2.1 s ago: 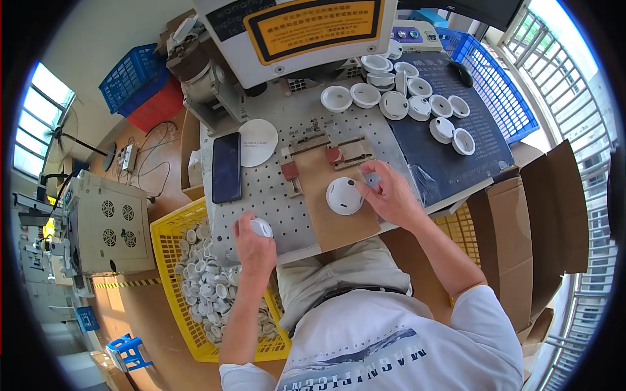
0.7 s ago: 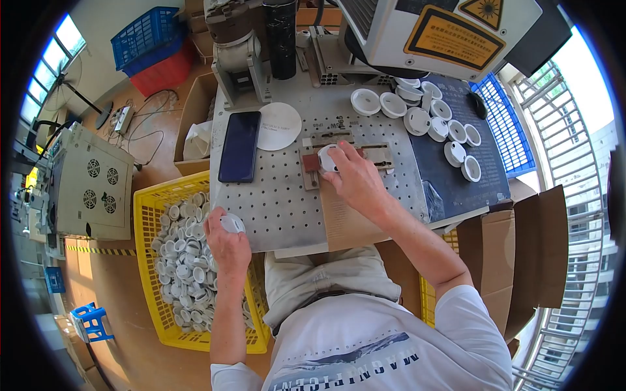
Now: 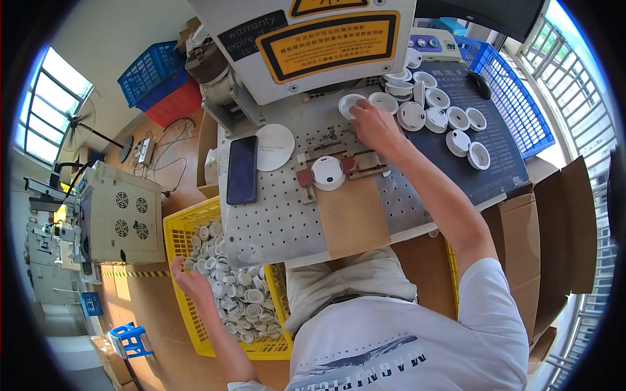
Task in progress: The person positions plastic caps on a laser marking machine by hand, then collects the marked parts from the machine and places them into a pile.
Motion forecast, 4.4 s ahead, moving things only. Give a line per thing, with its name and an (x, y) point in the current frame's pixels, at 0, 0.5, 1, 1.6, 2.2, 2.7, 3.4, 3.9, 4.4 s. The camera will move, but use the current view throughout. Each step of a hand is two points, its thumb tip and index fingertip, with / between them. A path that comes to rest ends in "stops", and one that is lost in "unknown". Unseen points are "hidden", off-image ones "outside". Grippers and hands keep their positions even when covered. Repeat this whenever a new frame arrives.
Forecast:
white plastic cap: (328, 173) (327, 169) (268, 232) (269, 233) (268, 234) hidden hidden hidden hidden
white plastic cap: (352, 107) (388, 191) (365, 209) (327, 188) (324, 171) (327, 172) (328, 170) (264, 231) (263, 231)
white plastic cap: (383, 103) (383, 103) (383, 103) (383, 103) (383, 103) (383, 103) (395, 191) (368, 209) (335, 197)
left hand: (192, 273)/(183, 259) (343, 180)/(340, 181) (270, 240)/(269, 238) (273, 242)/(271, 238) (270, 243)/(267, 235) (179, 286)/(172, 275) (347, 185)/(343, 183) (266, 239)/(264, 227) (269, 240)/(266, 237)
right hand: (357, 118)/(355, 109) (404, 181)/(398, 188) (367, 218)/(376, 188) (332, 203)/(331, 181) (328, 189)/(329, 168) (386, 145)/(388, 133) (410, 180)/(406, 186) (367, 225)/(376, 190) (331, 216)/(329, 189)

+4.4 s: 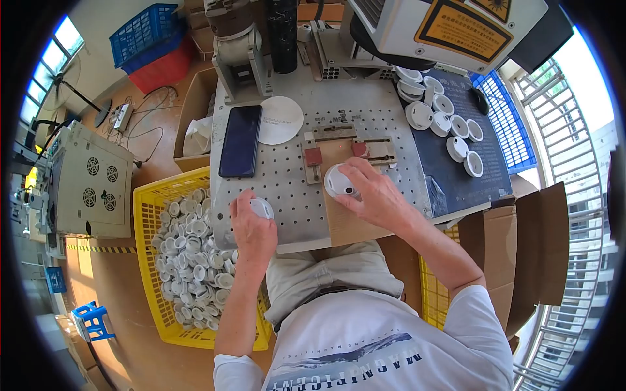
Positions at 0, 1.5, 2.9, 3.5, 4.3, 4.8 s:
white plastic cap: (341, 182) (332, 156) (266, 211) (266, 213) hidden hidden
white plastic cap: (420, 115) (415, 113) (355, 193) (336, 163) (332, 156) (330, 151)
white plastic cap: (473, 163) (473, 163) (473, 163) (473, 163) (473, 163) (431, 182)
left hand: (265, 221)/(263, 216) (220, 212)/(217, 205) (268, 224)/(267, 216) (272, 223)/(269, 215) (162, 253)/(156, 241) (354, 171)/(347, 171)
right hand: (342, 199)/(343, 171) (415, 119)/(422, 101) (357, 210)/(353, 175) (336, 177)/(336, 151) (466, 166)/(475, 158) (454, 177)/(446, 185)

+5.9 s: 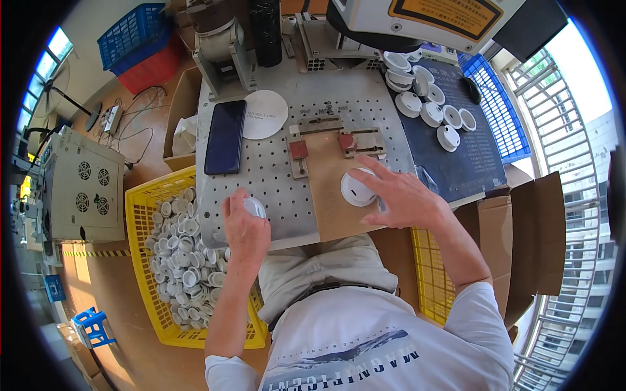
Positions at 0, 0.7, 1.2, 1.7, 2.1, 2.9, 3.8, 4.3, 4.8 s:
white plastic cap: (253, 209) (254, 210) (254, 211) (197, 239) hidden hidden hidden hidden hidden
white plastic cap: (359, 187) (330, 173) (320, 151) (322, 148) (322, 148) (264, 209) (258, 212) (257, 211) (173, 245)
white plastic cap: (448, 138) (448, 138) (448, 138) (448, 138) (448, 136) (348, 181) (323, 161) (320, 145) (324, 148)
left hand: (258, 220)/(256, 213) (258, 220)/(257, 211) (259, 220)/(256, 210) (198, 243)/(195, 228) (161, 226)/(158, 219) (267, 222)/(267, 211) (262, 222)/(261, 208) (261, 223)/(260, 215) (171, 248)/(167, 236)
right hand: (367, 214)/(358, 172) (337, 193)/(330, 165) (323, 166)/(320, 144) (382, 148)/(388, 131) (448, 144)/(457, 137) (357, 203)/(362, 180) (326, 176)/(335, 160) (322, 162)/(330, 147) (401, 154)/(406, 147)

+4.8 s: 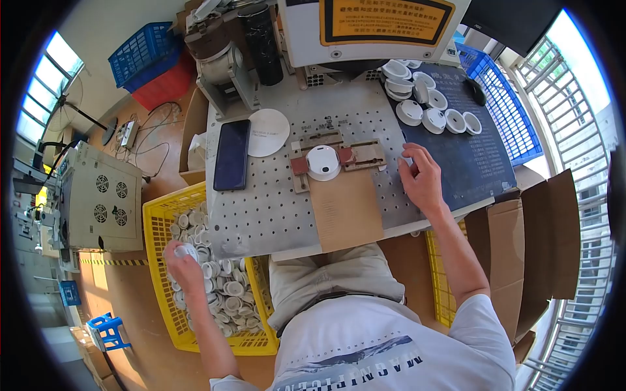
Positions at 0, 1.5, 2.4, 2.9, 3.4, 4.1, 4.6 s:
white plastic cap: (323, 162) (322, 159) (264, 222) (263, 221) (198, 244) hidden hidden
white plastic cap: (409, 112) (383, 183) (322, 182) (318, 163) (323, 163) (327, 159) (279, 219)
white plastic cap: (434, 120) (434, 120) (434, 120) (434, 120) (434, 120) (440, 128) (437, 133)
left hand: (184, 257)/(180, 246) (339, 177)/(337, 175) (267, 232)/(265, 226) (267, 233)/(265, 223) (195, 249)/(188, 233) (339, 172)/(333, 170) (283, 230)/(282, 228)
right hand: (399, 164)/(403, 157) (384, 197)/(397, 176) (330, 198)/(334, 183) (323, 180)/(331, 168) (398, 142)/(405, 132) (439, 137)/(449, 126) (435, 143)/(444, 134)

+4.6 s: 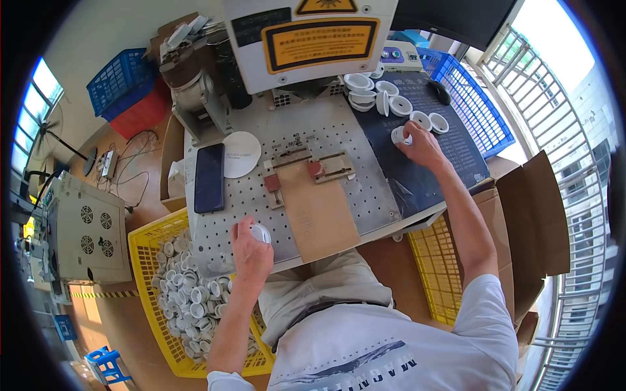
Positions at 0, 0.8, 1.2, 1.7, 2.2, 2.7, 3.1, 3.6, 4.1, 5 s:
white plastic cap: (258, 235) (252, 237) (253, 236) (252, 237) (164, 281) hidden hidden hidden hidden hidden
white plastic cap: (402, 137) (321, 215) (298, 196) (292, 175) (294, 178) (294, 178) (294, 178) (294, 178) (294, 178) (305, 217)
white plastic cap: (421, 121) (421, 121) (421, 121) (421, 121) (421, 121) (421, 121) (421, 121) (421, 121) (445, 158) (350, 222)
white plastic cap: hidden hidden hidden (382, 103) (382, 103) (382, 103) (395, 132) (394, 158) stops
left hand: (263, 244)/(262, 242) (258, 247)/(254, 234) (260, 245)/(257, 245) (259, 246)/(256, 236) (152, 302)/(140, 286) (197, 296)/(190, 280) (203, 283)/(197, 266) (222, 291)/(215, 276) (244, 252)/(241, 230) (305, 234)/(305, 230)
right hand: (401, 146)/(409, 137) (328, 228)/(313, 199) (301, 210)/(295, 187) (291, 192)/(292, 170) (345, 103)/(352, 86) (349, 57)/(355, 52) (372, 85)/(376, 84) (440, 114)/(448, 103) (453, 153)/(443, 150) (353, 232)/(352, 202)

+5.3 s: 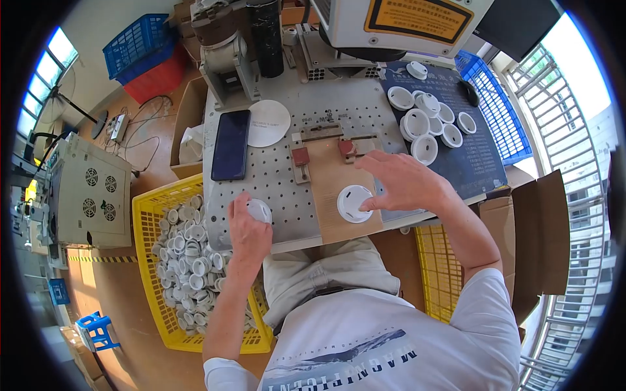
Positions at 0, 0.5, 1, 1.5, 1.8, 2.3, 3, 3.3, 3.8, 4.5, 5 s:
white plastic cap: (257, 212) (258, 211) (258, 211) (174, 250) hidden hidden hidden hidden hidden hidden hidden
white plastic cap: (355, 203) (328, 174) (321, 152) (324, 154) (324, 154) (324, 150) (255, 207) (249, 207) (250, 207) (235, 221) hidden
white plastic cap: (424, 150) (424, 150) (424, 150) (423, 149) (422, 150) (425, 174) (387, 195) (351, 189) (328, 168) (323, 155) (323, 156)
left hand: (261, 224)/(259, 218) (262, 222)/(259, 213) (263, 223)/(259, 216) (170, 259)/(162, 243) (186, 229)/(178, 212) (333, 161)/(328, 160) (261, 217)/(259, 216) (253, 216)/(251, 213) (256, 216)/(256, 216) (234, 229)/(231, 210) (165, 245)/(157, 229)
right hand: (367, 204)/(369, 171) (329, 191)/(339, 172) (321, 168)/(329, 150) (415, 153)/(429, 134) (415, 157)/(429, 133) (427, 183)/(447, 164) (385, 215)/(385, 179) (357, 209)/(351, 179) (326, 185)/(325, 161) (335, 165)/(337, 142) (408, 130)/(416, 103)

